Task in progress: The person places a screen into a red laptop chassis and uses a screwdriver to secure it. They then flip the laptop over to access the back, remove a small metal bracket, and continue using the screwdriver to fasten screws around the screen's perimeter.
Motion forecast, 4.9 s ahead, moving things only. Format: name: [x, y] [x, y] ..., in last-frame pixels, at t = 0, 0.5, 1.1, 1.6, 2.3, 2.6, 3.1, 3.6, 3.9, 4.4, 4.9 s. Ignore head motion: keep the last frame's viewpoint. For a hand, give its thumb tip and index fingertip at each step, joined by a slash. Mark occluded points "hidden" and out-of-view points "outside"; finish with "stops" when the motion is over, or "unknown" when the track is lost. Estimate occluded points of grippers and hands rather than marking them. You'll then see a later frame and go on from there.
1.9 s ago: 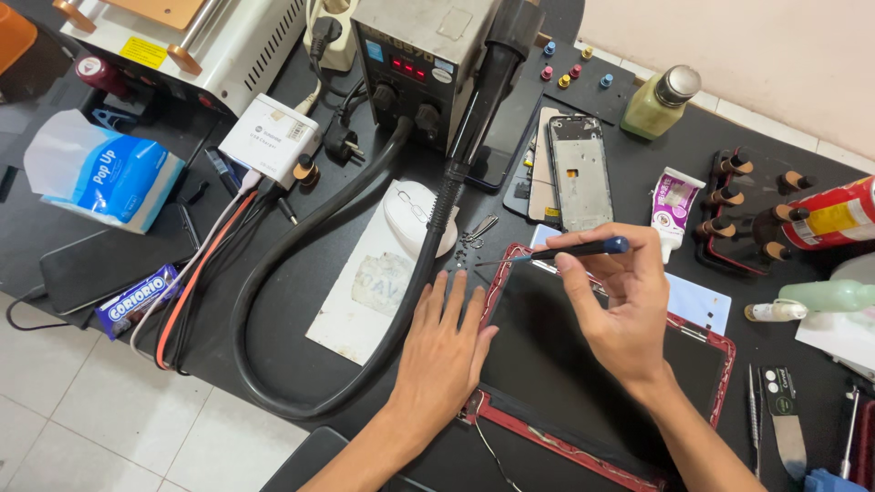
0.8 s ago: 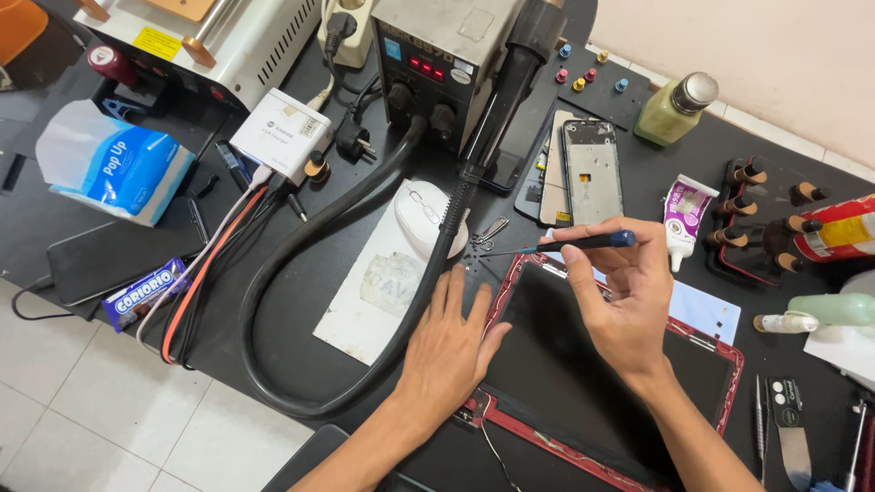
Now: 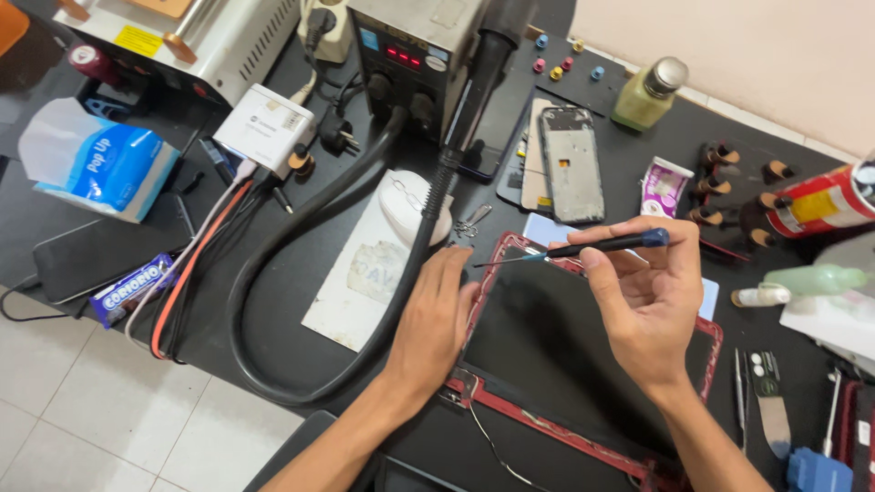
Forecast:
black and blue precision screwdriver: [571, 250] [638, 307] [621, 368] [593, 367] [592, 366] [576, 376] [528, 412] [514, 420] [514, 422] [512, 423] [518, 442]
left hand: [473, 287]/[466, 255] [498, 319]/[494, 310] [491, 361]/[485, 351] [477, 352]/[469, 344] [478, 353]/[469, 346] [480, 356]/[468, 349] [470, 345]/[476, 307] [465, 345]/[479, 312] stops
right hand: [589, 256]/[626, 229] [655, 313]/[701, 286] [640, 371]/[683, 351] [605, 373]/[648, 352] [605, 372]/[649, 353] [576, 378]/[626, 358] [539, 417]/[578, 409] [521, 424]/[544, 419] [523, 426]/[547, 423] [519, 432]/[544, 430] [511, 441]/[549, 437]

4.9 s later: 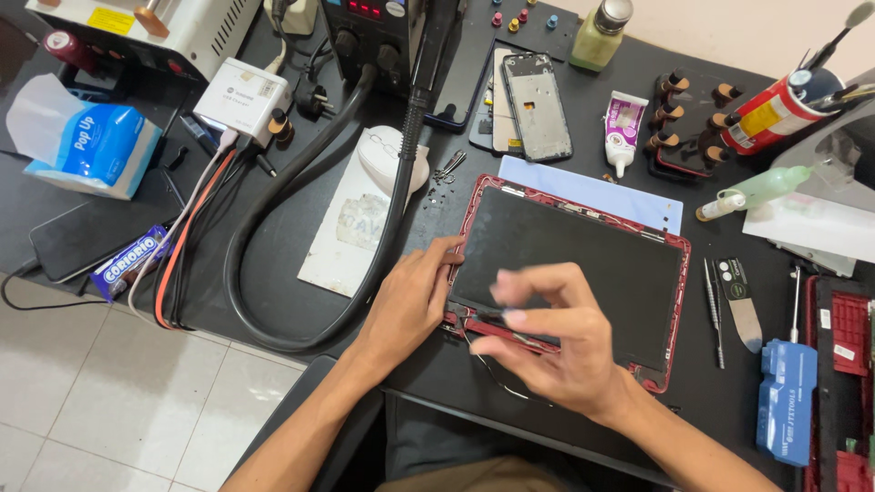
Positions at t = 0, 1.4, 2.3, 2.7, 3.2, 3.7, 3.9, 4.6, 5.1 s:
black and blue precision screwdriver: [492, 318] [762, 283] [720, 363] stops
red laptop lid with screen: [569, 280] [569, 280] [577, 287] [592, 296] [645, 216] [609, 216] [603, 216] [599, 228] [627, 213]
left hand: [446, 270]/[458, 239] [418, 298]/[464, 271] [435, 328]/[466, 291] [430, 327]/[458, 288] [511, 119]/[516, 121] [509, 104]/[518, 100] [505, 106]/[516, 99] [503, 109]/[514, 101] [507, 100]/[519, 90]
right hand: [490, 329]/[518, 306] [722, 276]/[752, 252] [700, 384]/[685, 344] [723, 382]/[719, 351] [790, 263]/[792, 247] [754, 251]/[758, 220] [750, 247]/[750, 221] [775, 255]/[754, 230] [785, 277]/[791, 242]

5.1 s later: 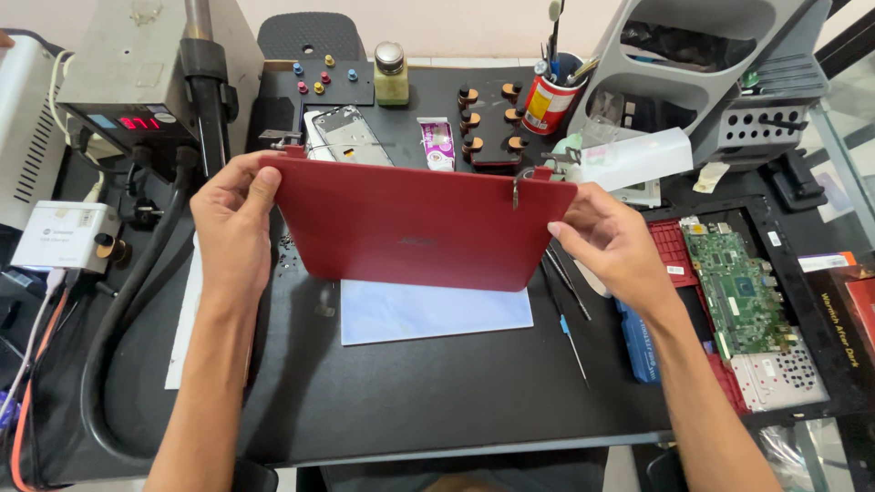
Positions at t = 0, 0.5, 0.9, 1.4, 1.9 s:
red laptop lid with screen: [417, 225] [422, 305] [427, 329] [422, 329] [418, 327]
left hand: [273, 169]/[283, 157] [242, 322]/[267, 302] [254, 388]/[283, 349] [262, 379]/[277, 345] [277, 392]/[295, 354]
right hand: [553, 233]/[546, 204] [566, 356]/[562, 328] [545, 395]/[548, 364] [535, 394]/[546, 378] [538, 388]/[537, 368]

